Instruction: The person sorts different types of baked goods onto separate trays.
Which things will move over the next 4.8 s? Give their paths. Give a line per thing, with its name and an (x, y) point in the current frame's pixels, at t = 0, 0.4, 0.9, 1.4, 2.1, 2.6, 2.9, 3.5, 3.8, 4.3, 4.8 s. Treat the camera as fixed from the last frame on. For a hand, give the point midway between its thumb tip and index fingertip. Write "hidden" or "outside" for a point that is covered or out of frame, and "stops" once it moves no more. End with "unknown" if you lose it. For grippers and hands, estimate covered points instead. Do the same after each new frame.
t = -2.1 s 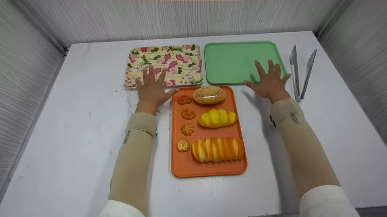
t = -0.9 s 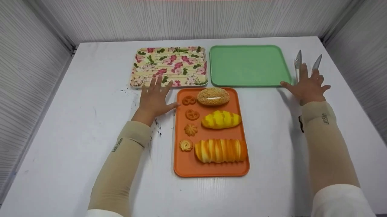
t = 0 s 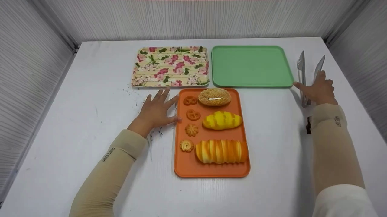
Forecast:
metal tongs: (308, 77) (308, 78) (308, 78) (313, 79) (314, 66) (283, 72) (269, 76) (250, 92) (247, 98) (242, 102) (243, 98)
right hand: (307, 73) (310, 74) (307, 77) (314, 80) (312, 65) (282, 70) (271, 77) (255, 92) (250, 98) (246, 102) (247, 98)

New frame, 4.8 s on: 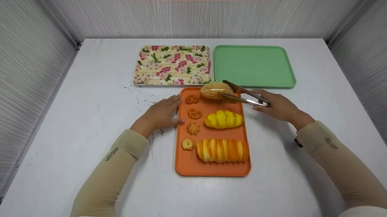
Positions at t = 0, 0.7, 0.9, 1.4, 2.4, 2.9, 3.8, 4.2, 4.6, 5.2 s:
metal tongs: (246, 97) (264, 72) (268, 69) (280, 67) (289, 72) (290, 73) (293, 71) (282, 76) (272, 83) (262, 95)
sesame bun: (216, 91) (238, 60) (245, 57) (261, 53) (273, 61) stops
right hand: (248, 97) (267, 76) (271, 73) (282, 69) (293, 73) (291, 75) (295, 74) (286, 79) (274, 87) (264, 98)

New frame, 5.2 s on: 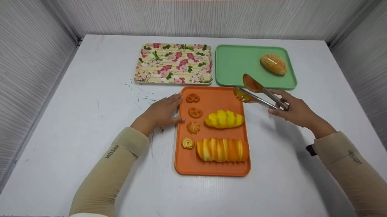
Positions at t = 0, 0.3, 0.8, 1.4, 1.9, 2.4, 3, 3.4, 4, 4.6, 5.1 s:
metal tongs: (263, 96) (259, 100) (256, 111) (250, 119) (250, 118) (252, 112) (265, 93) (275, 86) (286, 83) (291, 83) (292, 82)
yellow croissant: (224, 119) (224, 119) (224, 119) (224, 119) (224, 119) (226, 112) (240, 86) (253, 77) (268, 75) (274, 74) (273, 76)
right hand: (265, 99) (263, 104) (259, 112) (254, 120) (253, 119) (256, 112) (268, 95) (277, 88) (289, 86) (294, 85) (294, 85)

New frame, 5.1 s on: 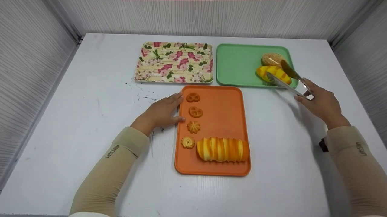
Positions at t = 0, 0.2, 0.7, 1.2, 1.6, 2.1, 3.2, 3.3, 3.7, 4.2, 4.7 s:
metal tongs: (293, 81) (293, 80) (296, 79) (284, 88) (269, 104) (258, 121) (252, 143) (252, 142) (252, 136) (253, 112) (254, 87)
long striped bread loaf: (223, 149) (223, 149) (223, 149) (223, 149) (223, 149) (223, 149) (223, 150) (222, 150) (221, 142) (223, 114) (228, 83)
right hand: (295, 85) (296, 84) (298, 83) (287, 91) (272, 106) (263, 123) (259, 141) (259, 140) (258, 134) (258, 113) (258, 89)

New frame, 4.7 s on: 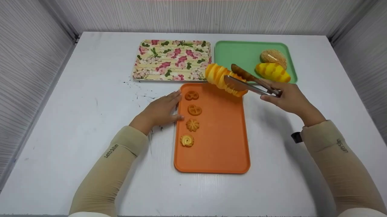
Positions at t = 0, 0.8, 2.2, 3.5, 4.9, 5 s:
metal tongs: (253, 84) (255, 60) (256, 58) (223, 71) (208, 93) (208, 93)
long striped bread loaf: (227, 80) (236, 56) (244, 53) stops
right hand: (257, 87) (257, 65) (257, 58) (228, 74) (213, 92) (212, 92)

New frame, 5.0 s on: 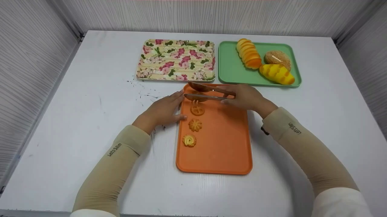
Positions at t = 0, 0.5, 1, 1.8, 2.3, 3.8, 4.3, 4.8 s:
metal tongs: (212, 93) (211, 93) (212, 92) (215, 74) (217, 74) (215, 98) (212, 107) (212, 108)
brown pretzel cookie: (195, 95) (195, 95) (195, 91) (201, 71) (203, 73) stops
right hand: (216, 92) (215, 92) (216, 90) (219, 75) (220, 75) (220, 99) (218, 106) (218, 107)

